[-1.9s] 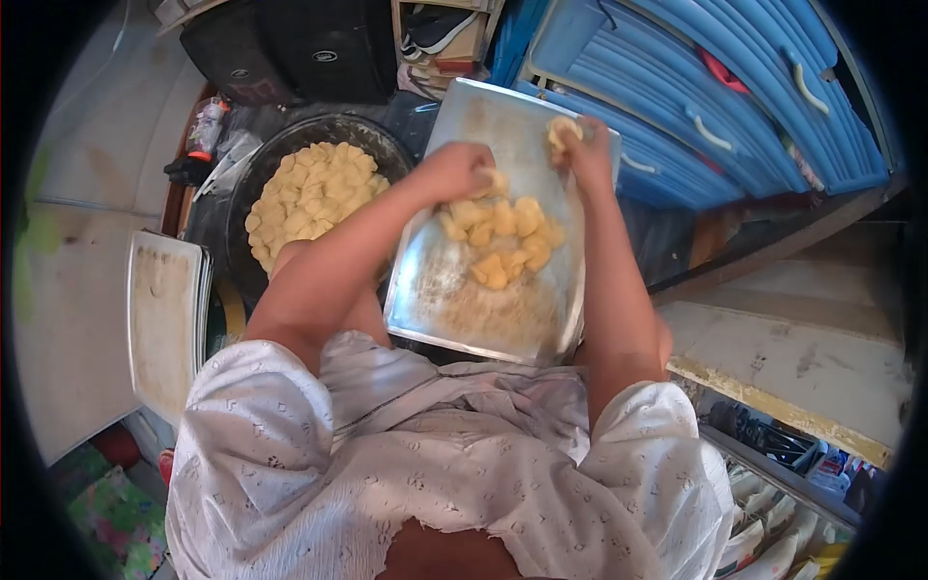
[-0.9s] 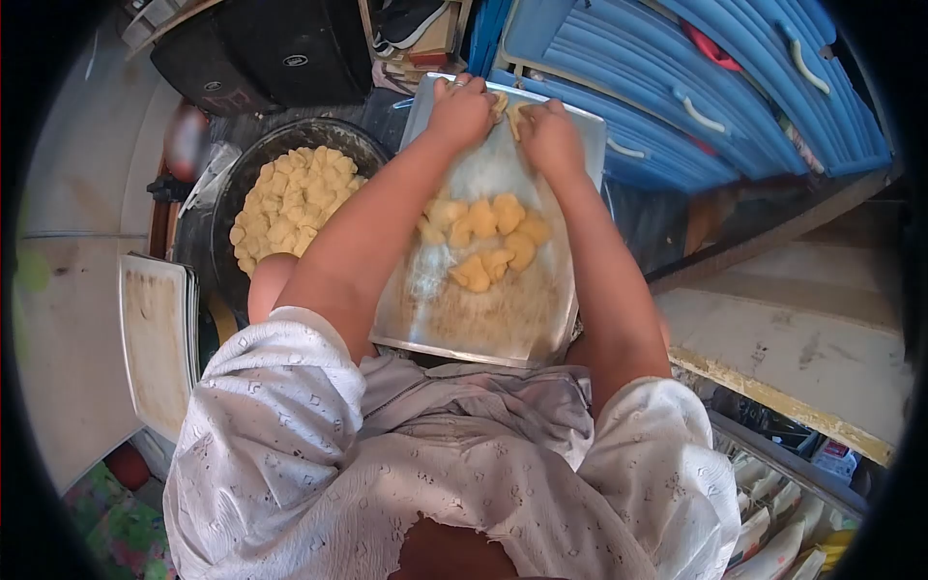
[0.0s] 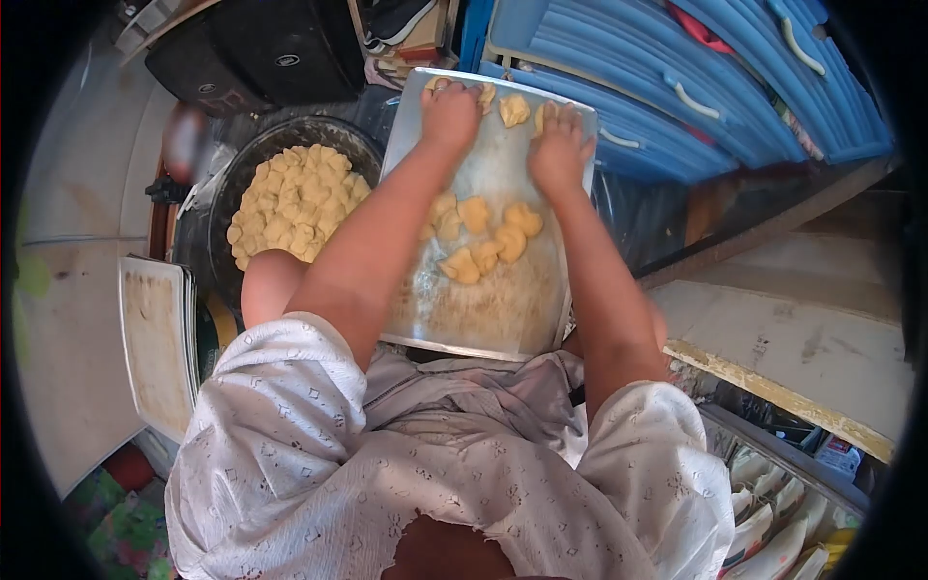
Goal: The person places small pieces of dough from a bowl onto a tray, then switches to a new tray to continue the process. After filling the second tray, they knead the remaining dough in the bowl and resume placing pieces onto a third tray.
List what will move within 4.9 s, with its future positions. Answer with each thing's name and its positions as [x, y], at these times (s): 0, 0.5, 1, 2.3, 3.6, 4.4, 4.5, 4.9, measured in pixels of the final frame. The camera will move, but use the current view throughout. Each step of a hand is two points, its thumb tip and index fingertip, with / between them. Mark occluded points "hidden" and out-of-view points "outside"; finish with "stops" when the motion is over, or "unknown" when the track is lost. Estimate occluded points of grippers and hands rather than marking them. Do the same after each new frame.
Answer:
dough piece: [523, 219] [526, 213] [468, 128] [473, 130] hidden hidden hidden [473, 144]
left hand: [480, 102]/[480, 85] [453, 102]/[448, 80] [427, 179]/[424, 166] [508, 164]/[510, 152] [510, 165]/[507, 141] [485, 125]/[489, 107] [485, 136]/[484, 125] [443, 133]/[440, 118]
right hand: [539, 133]/[549, 114] [520, 209]/[520, 192] [463, 164]/[463, 142] [541, 161]/[555, 153] [538, 127]/[547, 101] [500, 158]/[510, 137] [500, 153]/[508, 135] [446, 207]/[453, 187]

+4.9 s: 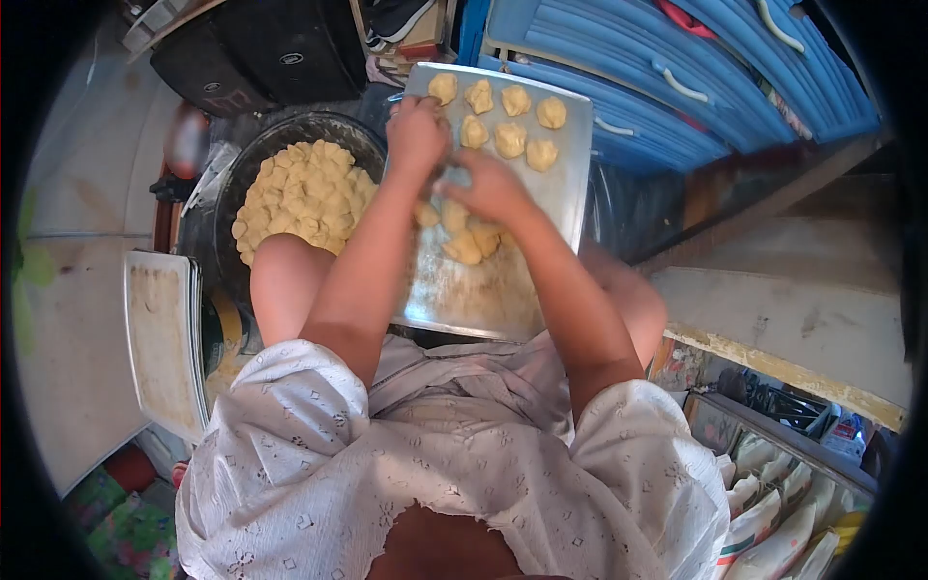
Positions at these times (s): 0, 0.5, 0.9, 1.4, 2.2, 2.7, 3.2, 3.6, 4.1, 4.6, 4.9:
dough piece: [426, 215] [428, 192] [429, 175] [423, 169] stops
dough piece: [454, 216] [463, 178] stops
dough piece: hidden hidden hidden [531, 177] [544, 195] stops
left hand: [445, 122]/[442, 108] [427, 205]/[423, 182] [424, 178]/[428, 165] [480, 194]/[488, 174] [487, 252]/[488, 238] [403, 194]/[400, 177] [272, 226]/[263, 217] [279, 234]/[259, 216] [296, 227]/[287, 210] [220, 209]/[218, 194] [321, 254]/[327, 229]
right hand: [449, 190]/[455, 172] [463, 188]/[470, 167] [458, 267]/[452, 244] [515, 189]/[525, 178] [539, 160]/[549, 143] [469, 252]/[471, 224] [318, 203]/[319, 168] [250, 244]/[249, 225] [269, 230]/[276, 206] [214, 212]/[223, 206] [371, 238]/[369, 217]

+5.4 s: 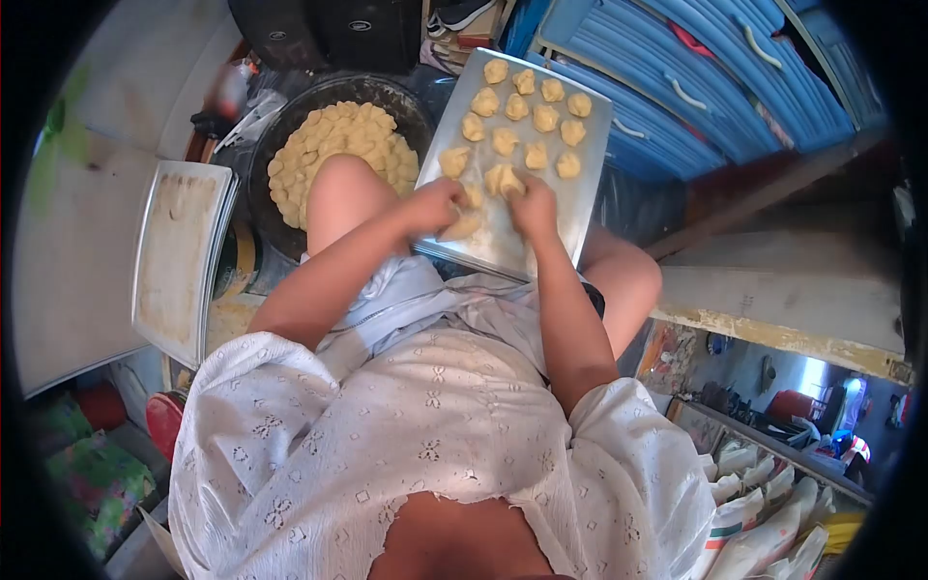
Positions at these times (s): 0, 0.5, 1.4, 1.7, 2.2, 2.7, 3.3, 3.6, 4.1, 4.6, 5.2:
dough piece: [503, 180] [495, 180] [529, 190] stops
dough piece: [463, 225] [463, 225] [463, 225] [463, 225] [455, 234] [486, 215] stops
left hand: [454, 222]/[461, 208] [447, 209]/[458, 194] [443, 200]/[447, 189] [445, 168]/[450, 150] [443, 177]/[451, 161] [439, 197]/[455, 183] [449, 199]/[446, 192] [441, 177]/[440, 159] [276, 171]/[273, 164] [293, 181]/[276, 160] [300, 195]/[288, 188]
right hand: [510, 188]/[521, 169] [497, 191]/[501, 174] [543, 198]/[552, 184] [506, 192]/[515, 169] [461, 240]/[466, 214] [494, 219]/[504, 216] [480, 222]/[491, 211] [452, 177]/[466, 151] [256, 162]/[289, 156] [287, 179]/[316, 162] [279, 184]/[306, 168]

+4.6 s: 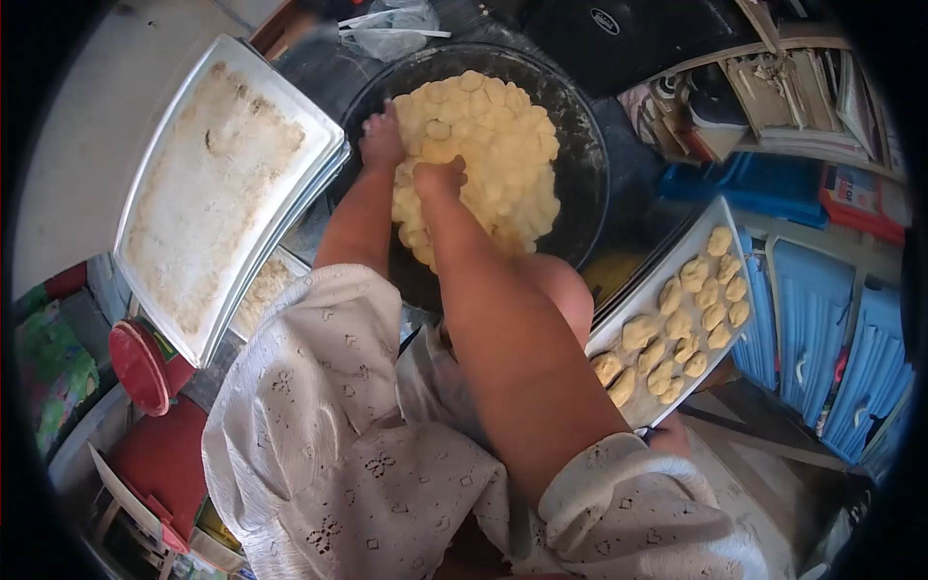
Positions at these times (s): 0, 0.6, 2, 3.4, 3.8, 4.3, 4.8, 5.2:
handful of dough pieces: hidden [397, 152] [634, 441] [610, 407] [605, 404] [622, 404] [626, 399] [630, 397]
left hand: [402, 147]/[392, 105] [403, 173]/[391, 153] [640, 456]/[650, 427] [622, 418]/[622, 397] [606, 421]/[613, 395] [621, 420]/[628, 397] [629, 413]/[635, 391] [637, 410]/[639, 387]
right hand: [412, 167]/[458, 160] [397, 167]/[439, 159] [631, 423]/[649, 407] [627, 419]/[643, 407] [635, 424]/[658, 414] [675, 404]/[685, 393] [677, 346]/[691, 333] [684, 335]/[685, 327]

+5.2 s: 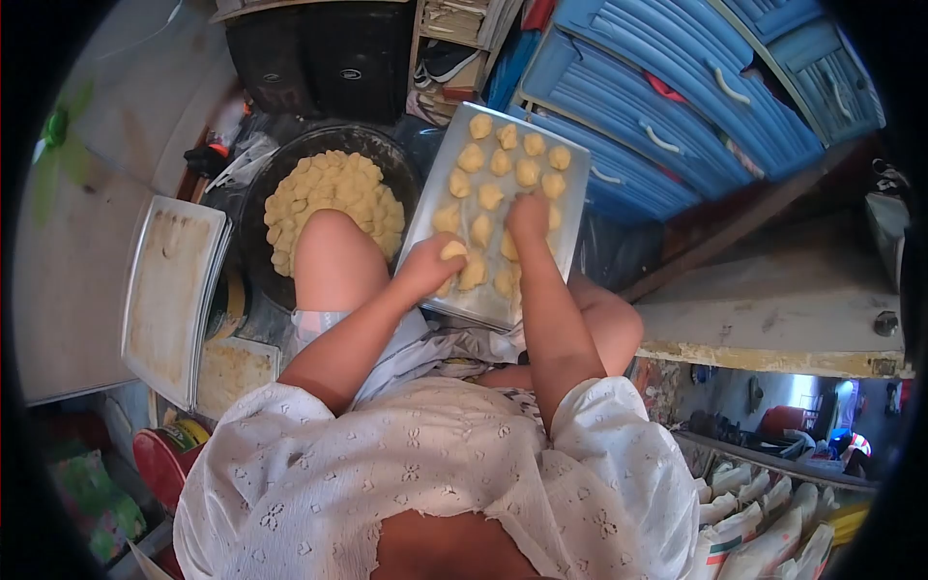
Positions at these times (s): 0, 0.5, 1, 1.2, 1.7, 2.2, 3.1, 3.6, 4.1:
handful of dough pieces: [452, 255] [448, 251] [437, 239] [395, 199] hidden hidden hidden hidden hidden
left hand: [465, 260]/[460, 246] [461, 257]/[457, 245] [449, 241]/[444, 229] [410, 197]/[402, 184] [424, 202]/[410, 183] [428, 206]/[424, 193] [431, 208]/[429, 196] [332, 176]/[327, 162] [205, 336]/[183, 314]
right hand: [514, 204]/[516, 200] [495, 196]/[497, 187] [503, 202]/[504, 187] [546, 214]/[556, 200] [482, 189]/[484, 171] [463, 185]/[464, 181] [535, 155]/[551, 142] [338, 137]/[329, 145] [227, 283]/[232, 283]

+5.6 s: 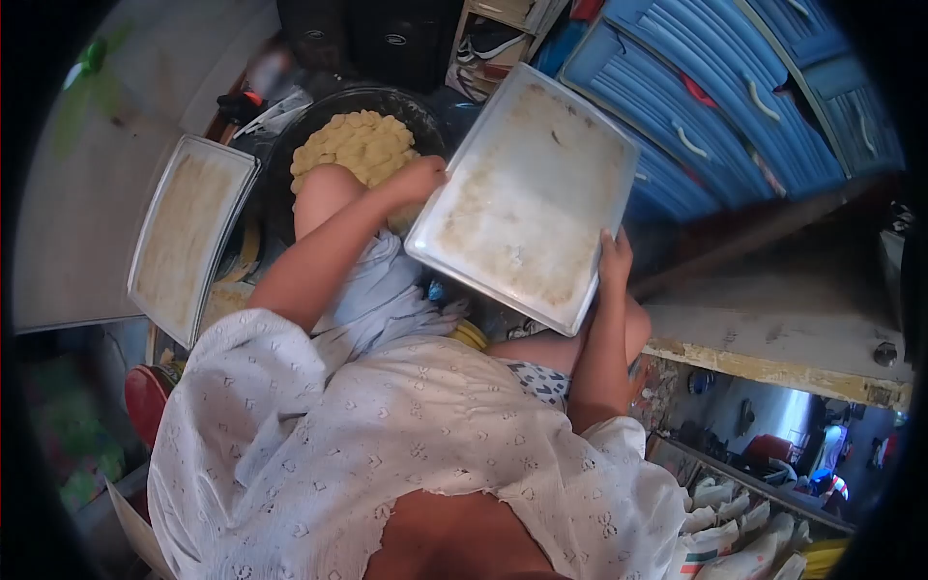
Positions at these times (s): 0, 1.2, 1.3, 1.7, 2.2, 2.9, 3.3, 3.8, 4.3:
empty metal baking tray: [525, 196] [521, 193] [514, 187] [533, 161] stops
left hand: [448, 179]/[444, 173] [423, 154]/[420, 122] [368, 107]/[368, 84] [343, 181]/[339, 172] [362, 202]/[351, 182] [360, 208]/[357, 199] [358, 218]/[357, 209] [337, 223]/[342, 236] [346, 207]/[358, 219]
right hand: [604, 229]/[607, 220] [492, 154]/[526, 134] [477, 136]/[508, 113] [393, 173]/[405, 161] [392, 172]/[423, 163] [390, 175]/[398, 185] [374, 189]/[390, 198] [383, 198]/[399, 212] [382, 204]/[397, 218]

